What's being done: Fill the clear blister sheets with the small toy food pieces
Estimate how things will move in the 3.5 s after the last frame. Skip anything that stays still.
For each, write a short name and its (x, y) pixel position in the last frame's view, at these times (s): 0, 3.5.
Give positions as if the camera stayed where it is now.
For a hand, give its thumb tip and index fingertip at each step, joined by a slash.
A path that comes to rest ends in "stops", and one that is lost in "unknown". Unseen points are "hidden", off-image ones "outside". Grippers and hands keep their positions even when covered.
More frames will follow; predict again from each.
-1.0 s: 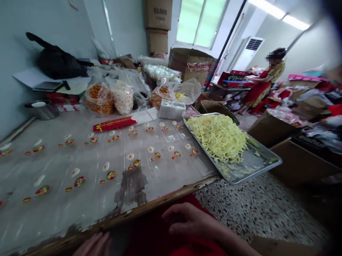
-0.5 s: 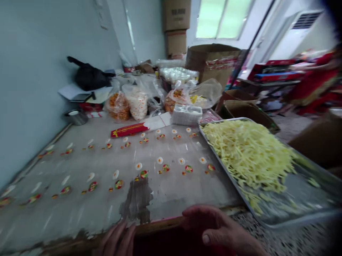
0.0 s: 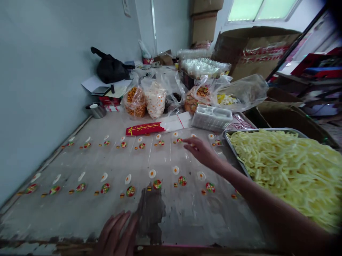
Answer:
left hand: (128, 230)/(137, 219) (124, 108)/(117, 104)

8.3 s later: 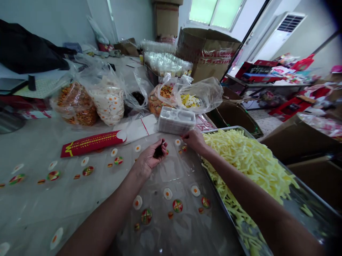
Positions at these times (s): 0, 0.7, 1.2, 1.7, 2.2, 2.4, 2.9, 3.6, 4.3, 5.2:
handful of small dark brown toy pieces: (159, 151) (160, 165) (137, 160) (131, 159) (120, 172) (116, 168) (114, 176) (100, 178) (92, 179) (70, 192)
left hand: (161, 141)/(162, 140) (165, 154)/(166, 154) (145, 152)/(150, 149) (135, 154)/(138, 152) (121, 158)/(127, 160) (111, 157)/(122, 155) (112, 163)/(118, 162) (102, 168)/(107, 163) (88, 166)/(104, 165) (67, 175)/(84, 175)
right hand: (186, 138)/(184, 138) (168, 159)/(169, 158) (167, 142)/(166, 142) (151, 146)/(151, 149) (142, 151)/(145, 150) (142, 148)/(143, 146) (123, 168)/(114, 167) (112, 167)/(111, 166) (123, 154)/(119, 158) (95, 162)/(87, 164)

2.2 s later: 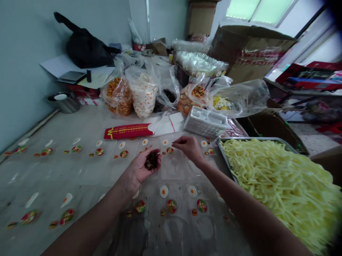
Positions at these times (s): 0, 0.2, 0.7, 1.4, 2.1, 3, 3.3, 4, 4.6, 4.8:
handful of small dark brown toy pieces: (152, 160) (149, 156) (147, 162) (135, 161) (128, 161) (112, 167) (108, 167) (85, 171) (71, 176) (69, 179)
left hand: (153, 148)/(159, 150) (145, 145)/(155, 145) (146, 150)/(151, 151) (137, 153)/(142, 149) (126, 149)/(138, 151) (112, 153)/(123, 156) (107, 154)/(121, 156) (85, 161)/(93, 156) (70, 163)/(81, 160) (73, 166)/(76, 164)
right hand: (172, 145)/(174, 145) (169, 142)/(170, 141) (156, 156)/(148, 154) (145, 154)/(144, 153) (152, 144)/(149, 147) (130, 147)/(124, 147) (127, 148)/(120, 148) (104, 148)/(106, 146) (82, 158)/(81, 156) (80, 168)/(79, 168)

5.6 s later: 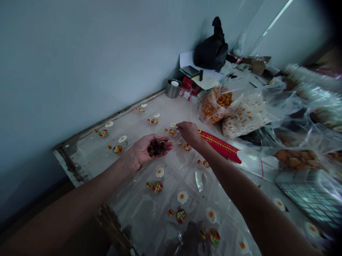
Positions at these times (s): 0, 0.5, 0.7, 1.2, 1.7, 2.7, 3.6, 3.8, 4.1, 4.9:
handful of small dark brown toy pieces: (157, 147) (156, 144) (155, 143) (143, 131) (132, 138) (105, 145) (94, 148) (97, 144) (103, 142) (96, 159)
left hand: (161, 140)/(169, 138) (162, 134)/(164, 127) (161, 132)/(161, 128) (142, 121)/(146, 121) (134, 128)/(137, 125) (107, 136)/(109, 132) (95, 139)/(97, 132) (91, 135)/(100, 130) (92, 131)/(106, 127) (98, 148)/(104, 142)
right hand: (179, 128)/(176, 126) (165, 134)/(164, 136) (161, 131)/(160, 133) (162, 117)/(160, 117) (162, 120)/(160, 116) (149, 105)/(150, 106) (151, 108)/(151, 106) (149, 107)/(147, 106) (151, 106)/(147, 104) (115, 139)/(112, 137)

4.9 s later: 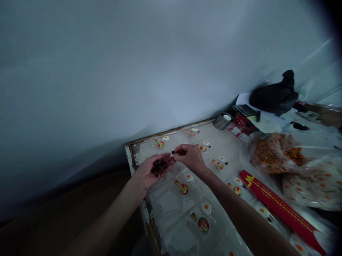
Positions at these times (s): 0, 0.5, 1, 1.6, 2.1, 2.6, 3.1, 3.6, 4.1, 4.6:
handful of small dark brown toy pieces: (159, 166) (150, 158) (153, 163) (140, 161) (142, 165) (158, 173) (168, 180) (176, 185) (186, 199) (188, 203)
left hand: (163, 157)/(168, 154) (147, 144)/(158, 144) (153, 151)/(161, 149) (136, 148)/(146, 145) (140, 151)/(150, 149) (157, 159)/(166, 157) (168, 165)/(176, 162) (176, 169)/(184, 166) (191, 184)/(200, 182) (189, 185)/(197, 186)
right hand: (176, 154)/(174, 152) (174, 142)/(169, 140) (160, 160)/(156, 159) (180, 153)/(175, 153) (181, 164)/(175, 163) (171, 172)/(163, 169) (204, 186)/(198, 180) (198, 185)/(195, 184) (203, 206)/(200, 201) (222, 226)/(222, 228)

